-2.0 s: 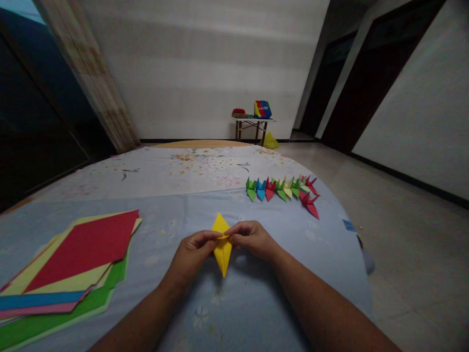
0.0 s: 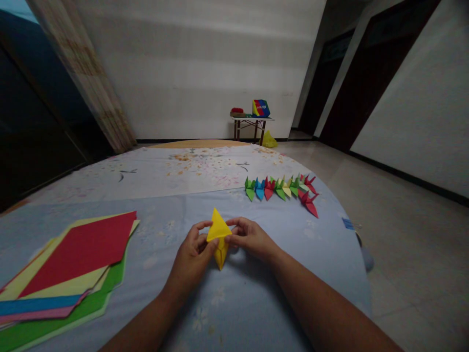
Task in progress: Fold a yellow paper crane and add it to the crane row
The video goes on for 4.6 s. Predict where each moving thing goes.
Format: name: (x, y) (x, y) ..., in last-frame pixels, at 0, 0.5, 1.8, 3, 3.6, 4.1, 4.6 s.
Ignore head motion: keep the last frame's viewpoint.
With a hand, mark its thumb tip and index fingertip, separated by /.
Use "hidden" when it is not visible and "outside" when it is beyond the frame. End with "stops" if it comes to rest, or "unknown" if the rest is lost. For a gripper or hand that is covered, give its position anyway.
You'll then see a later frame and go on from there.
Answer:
left hand: (221, 239)/(214, 223) (223, 236)/(225, 234) (219, 232)/(228, 235) (215, 232)/(221, 231) (226, 240)/(228, 241) (221, 250)/(228, 238) (217, 234)/(210, 219)
right hand: (225, 239)/(225, 228) (227, 240)/(229, 236) (226, 235)/(230, 240) (225, 239)/(221, 231) (225, 232)/(227, 231) (224, 236)/(223, 229) (229, 234)/(227, 233)

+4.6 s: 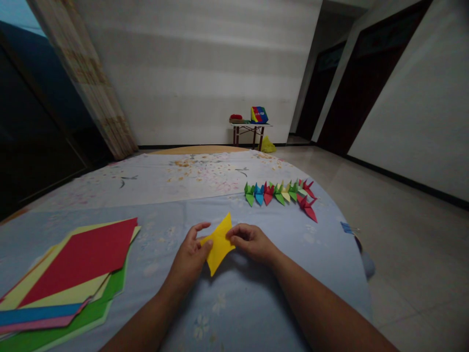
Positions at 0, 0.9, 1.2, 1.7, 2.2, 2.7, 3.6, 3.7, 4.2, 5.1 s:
yellow folded paper crane: (219, 244) (216, 240) (219, 241) (220, 241) (221, 241) (218, 239) (215, 241) (215, 243) (226, 251) (218, 258)
left hand: (218, 240)/(211, 225) (214, 240)/(213, 232) (217, 242)/(217, 232) (212, 239)/(216, 233) (219, 245)/(216, 235) (216, 246)/(217, 235) (215, 247)/(207, 223) (216, 247)/(206, 221) (228, 247)/(225, 233) (216, 234)/(218, 233)
right hand: (230, 240)/(227, 238) (235, 244)/(228, 241) (234, 245)/(229, 241) (235, 239)/(232, 241) (235, 231)/(234, 234) (231, 244)/(223, 232) (231, 241)/(221, 238) (230, 244)/(220, 239) (228, 239)/(226, 239) (225, 246)/(224, 247)

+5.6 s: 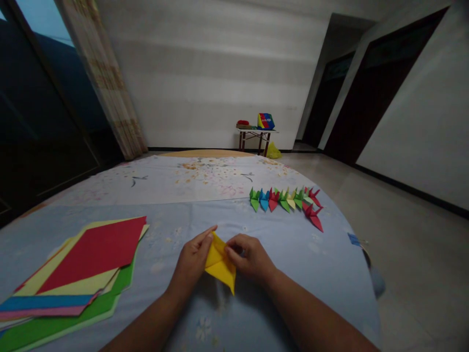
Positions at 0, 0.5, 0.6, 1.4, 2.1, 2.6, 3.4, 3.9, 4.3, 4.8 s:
yellow folded paper crane: (221, 262) (223, 260) (223, 261) (220, 261) (221, 260) (219, 259) (220, 252) (222, 255) (224, 258) (228, 261)
left hand: (214, 235)/(218, 228) (224, 246)/(217, 229) (225, 248)/(216, 230) (223, 247)/(221, 238) (223, 241)/(223, 238) (226, 242)/(223, 245) (228, 251)/(223, 238) (228, 254)/(227, 239) (231, 258)/(230, 243) (233, 266)/(235, 245)
right hand: (229, 251)/(226, 253) (230, 247)/(227, 249) (230, 246)/(227, 248) (230, 242)/(226, 244) (227, 253)/(227, 243) (226, 253)/(227, 245) (227, 246)/(232, 245) (228, 245)/(232, 246) (229, 244)/(233, 245) (231, 240)/(236, 243)

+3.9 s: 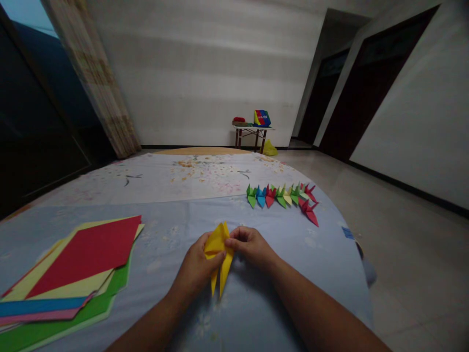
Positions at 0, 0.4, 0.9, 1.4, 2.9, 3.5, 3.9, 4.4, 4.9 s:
yellow folded paper crane: (220, 252) (221, 255) (226, 258) (227, 260) (222, 254) (223, 254) (223, 254) (227, 244) (226, 245)
left hand: (226, 251)/(224, 237) (229, 255)/(227, 240) (230, 263)/(232, 242) (231, 266)/(234, 242) (231, 255)/(223, 236) (232, 261)/(225, 233) (230, 261)/(222, 229) (233, 264)/(236, 255) (234, 267)/(238, 264)

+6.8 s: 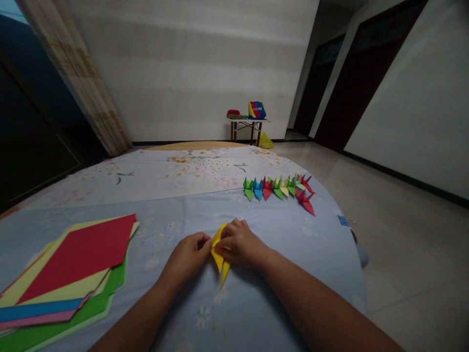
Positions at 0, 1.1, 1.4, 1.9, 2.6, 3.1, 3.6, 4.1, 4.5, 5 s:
left hand: (214, 241)/(215, 248) (220, 251)/(223, 246) (219, 253)/(225, 244) (216, 255)/(221, 240) (219, 255)/(221, 252) (214, 266)/(222, 252) (211, 270)/(223, 251) (208, 267)/(224, 251) (210, 265)/(221, 251) (215, 249)/(222, 238)
right hand: (219, 254)/(216, 252) (228, 249)/(227, 242) (229, 264)/(223, 242) (228, 260)/(222, 237) stops

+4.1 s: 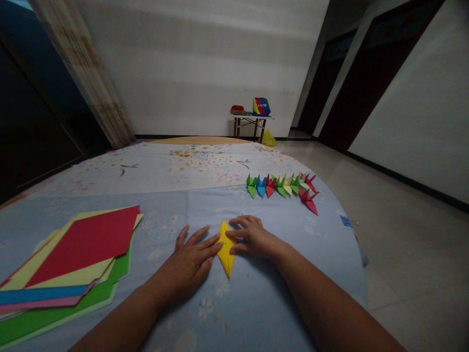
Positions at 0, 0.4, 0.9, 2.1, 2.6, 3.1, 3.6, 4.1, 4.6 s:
left hand: (210, 260)/(226, 246) (212, 258)/(223, 245) (217, 243)/(224, 233) (220, 248)/(226, 232) (219, 248)/(228, 234) stops
right hand: (231, 255)/(225, 235) (231, 254)/(225, 235) (230, 253)/(225, 234) (230, 253)/(224, 235) (230, 253)/(224, 234) (230, 254)/(224, 235) (230, 233)/(223, 227) (228, 227)/(222, 221) (230, 224)/(224, 218)

